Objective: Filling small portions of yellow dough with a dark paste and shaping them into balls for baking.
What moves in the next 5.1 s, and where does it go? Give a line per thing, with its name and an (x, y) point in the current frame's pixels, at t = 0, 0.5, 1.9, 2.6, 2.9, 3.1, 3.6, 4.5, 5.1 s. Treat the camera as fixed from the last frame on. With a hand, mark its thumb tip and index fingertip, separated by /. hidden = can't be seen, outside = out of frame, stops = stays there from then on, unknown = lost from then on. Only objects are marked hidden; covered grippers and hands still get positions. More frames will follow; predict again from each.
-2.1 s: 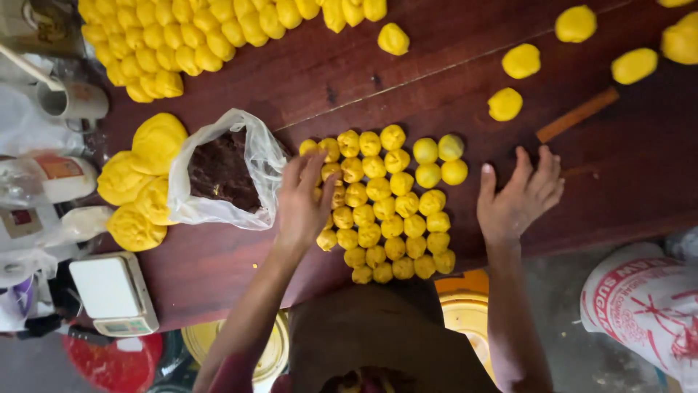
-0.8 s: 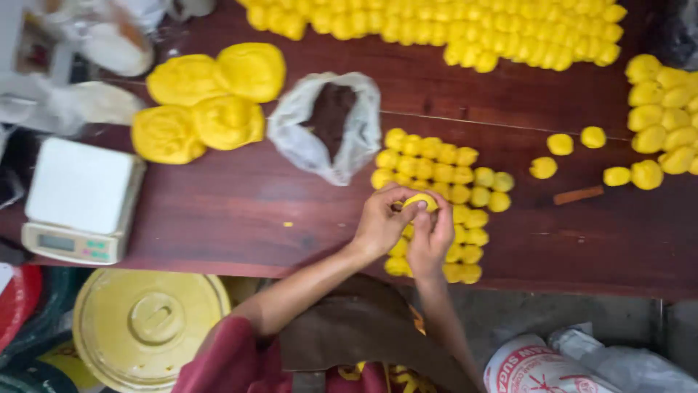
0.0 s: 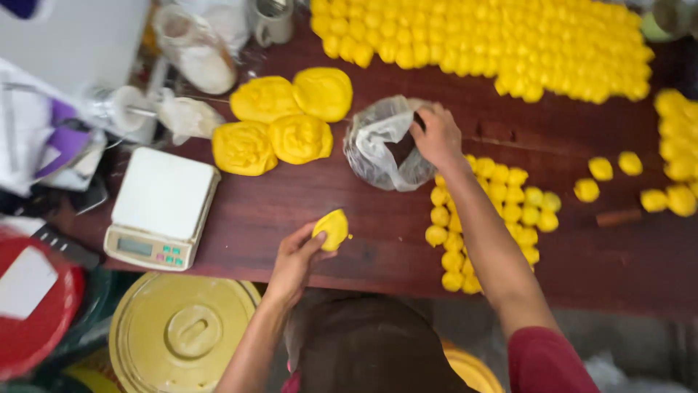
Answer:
yellow dough portion: (330, 229) (315, 257) (380, 236) (419, 275) (439, 309) (425, 296) (378, 232) (440, 268) (382, 240)
clear plastic bag of dark paste: (390, 143) (385, 135) (417, 116) stops
left hand: (323, 234)/(331, 223) (306, 263)/(313, 253) (398, 266)/(386, 195) (443, 297)/(446, 254) (466, 314)/(465, 291) (442, 311)/(438, 242) (389, 222)/(386, 233) (448, 254)/(463, 242) (399, 241)/(408, 232)
right hand: (411, 124)/(416, 110) (429, 104)/(430, 99) (397, 239)/(386, 226) (419, 269)/(414, 255) (453, 294)/(434, 277) (434, 284)/(427, 273) (386, 238)/(390, 235) (457, 304)/(435, 250) (389, 250)/(380, 245)

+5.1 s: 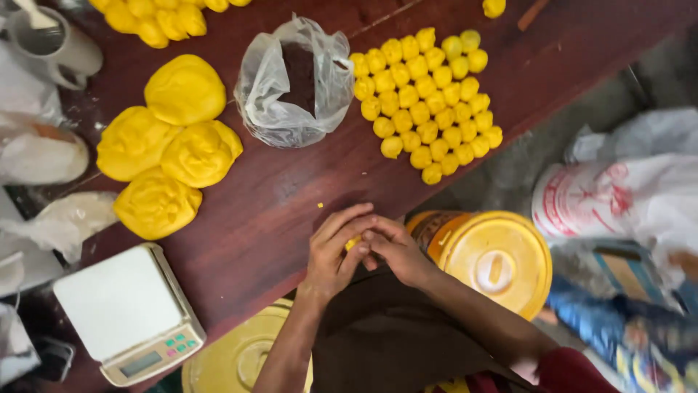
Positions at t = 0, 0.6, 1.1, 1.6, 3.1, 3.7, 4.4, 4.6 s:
yellow dough portion: (353, 242) (390, 207) (405, 170) (402, 170) (407, 179) stops
yellow dough portion: (192, 21) (192, 21) (192, 21) (192, 21) (342, 207) (388, 227) (309, 228) (271, 221)
left hand: (368, 240)/(370, 220) (367, 198)/(377, 176) (336, 213)/(338, 197) (318, 186)/(327, 174) (325, 214)/(318, 189) (366, 227)/(363, 215) (302, 233)/(305, 221) (261, 228)/(267, 220)
right hand: (367, 236)/(357, 235) (390, 218)/(391, 197) (402, 174)/(410, 167) (399, 171)/(407, 161) (342, 212)/(341, 195) (388, 214)/(385, 203) (306, 81)/(302, 61) (302, 82)/(290, 56)

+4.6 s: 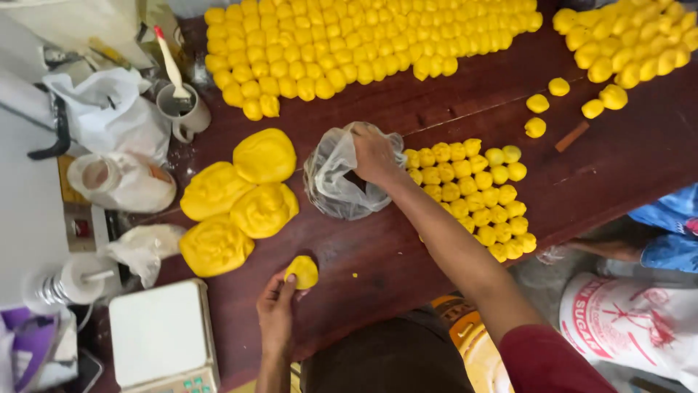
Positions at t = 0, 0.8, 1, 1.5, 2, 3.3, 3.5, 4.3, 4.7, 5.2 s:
yellow dough portion: (302, 272) (365, 219) (356, 204) (342, 205) (338, 224) (399, 289) (410, 289) (346, 264) (379, 278) (352, 289)
left hand: (292, 277)/(298, 270) (349, 227)/(356, 214) (349, 212)/(349, 200) (355, 220)/(349, 200) (321, 238)/(327, 217) (417, 306)/(372, 261) (423, 287)/(403, 260) (381, 274)/(364, 268) (379, 271)/(376, 249) (310, 286)/(331, 259)
right hand: (351, 155)/(345, 134) (379, 212)/(370, 200) (368, 224)/(363, 198) (360, 227)/(355, 205) (383, 189)/(373, 187) (392, 279)/(377, 265) (422, 281)/(402, 275) (362, 258)/(365, 257) (390, 291)/(371, 272) (347, 303)/(339, 282)

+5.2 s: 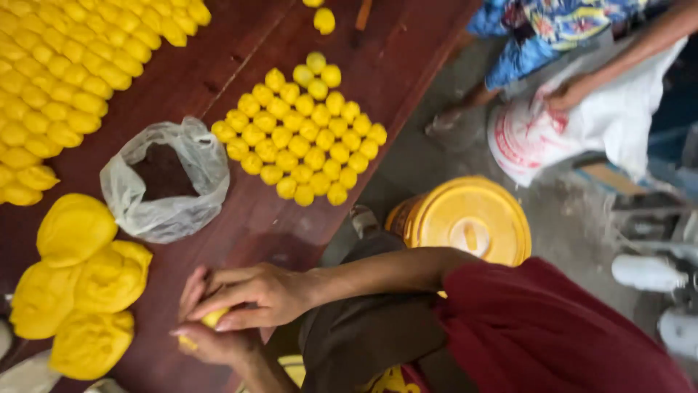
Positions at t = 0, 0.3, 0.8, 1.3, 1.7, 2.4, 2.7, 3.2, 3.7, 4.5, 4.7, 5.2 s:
yellow dough portion: (207, 324) (204, 277) (268, 251) (302, 211) (318, 207) (322, 202) stops
yellow dough portion: (54, 140) (54, 140) (54, 140) (54, 140) (54, 140) (37, 171) (30, 183) (212, 258) (247, 247) (249, 220) (182, 139) (96, 189)
left hand: (177, 336)/(203, 285) (186, 270)/(220, 237) (268, 256)/(258, 227) (245, 251)/(243, 223) (218, 257)/(216, 234) (69, 149)/(35, 136) (37, 200)/(24, 188) (209, 270)/(196, 252) (252, 251)/(243, 236) (237, 225)/(248, 218) (174, 146)/(174, 137) (92, 201)/(93, 189)
right hand: (225, 330)/(202, 316) (228, 290)/(208, 269) (284, 265)/(270, 240) (309, 219)/(314, 204) (329, 205)/(338, 195) (320, 172)/(323, 165) (300, 166)/(303, 159) (211, 267)/(201, 250) (246, 244)/(247, 230) (286, 191)/(273, 194) (234, 171)/(225, 163) (167, 121)/(166, 96)

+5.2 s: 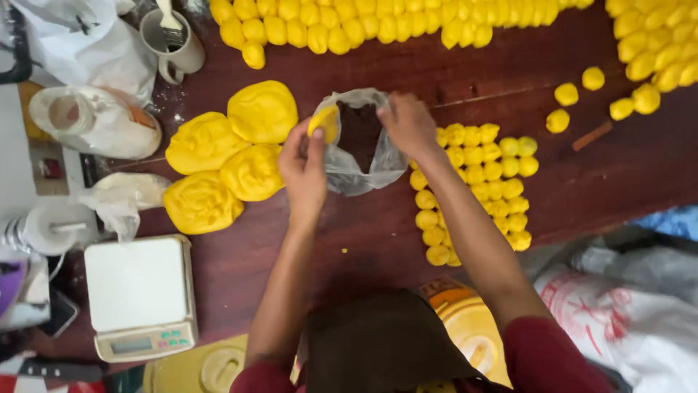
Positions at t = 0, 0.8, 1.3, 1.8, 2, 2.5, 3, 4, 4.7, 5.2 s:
yellow dough portion: (324, 123) (391, 138) (352, 201) (337, 232) (355, 213) (376, 191) (400, 233) (395, 250) (388, 257) (388, 262)
clear plastic bag of dark paste: (360, 141) (393, 138) (375, 145) stops
left hand: (319, 131)/(322, 122) (386, 143)/(383, 133) (344, 206)/(346, 198) (325, 242)/(323, 232) (342, 215)/(350, 206) (374, 199)/(376, 180) (401, 236)/(398, 221) (401, 272)/(400, 211) (411, 266)/(400, 225) (382, 246)/(388, 251)
right hand: (387, 104)/(401, 86) (421, 133)/(428, 123) (382, 153)/(397, 138) (402, 138)/(402, 130) (424, 149)/(422, 124) (399, 206)/(402, 187) (409, 236)/(394, 226) (402, 244)/(389, 240) (386, 259)/(374, 257) (395, 274)/(392, 251)

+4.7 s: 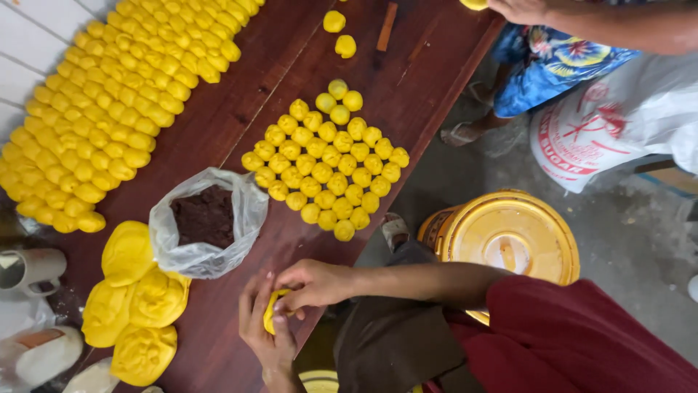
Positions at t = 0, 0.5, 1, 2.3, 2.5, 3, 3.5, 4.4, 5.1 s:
yellow dough portion: (277, 310) (292, 307) (284, 273) (288, 272) (272, 281) (284, 285) (324, 109) (318, 91) (318, 91)
yellow dough portion: hidden hidden hidden hidden hidden hidden hidden (244, 77) (299, 241)
left hand: (284, 312)/(270, 274) (280, 296)/(298, 288) (293, 260)/(291, 247) (298, 278)/(272, 241) (268, 279)/(281, 253) (272, 278)/(275, 252) (276, 272)/(279, 254) (245, 92)/(242, 72) (289, 242)/(297, 242)
right hand: (281, 311)/(277, 312) (300, 313)/(286, 296) (319, 262)/(306, 251) (297, 266)/(285, 264) (280, 278)/(271, 257) (289, 294)/(285, 279) (332, 107)/(330, 98) (348, 122)/(346, 104) (293, 241)/(294, 227)

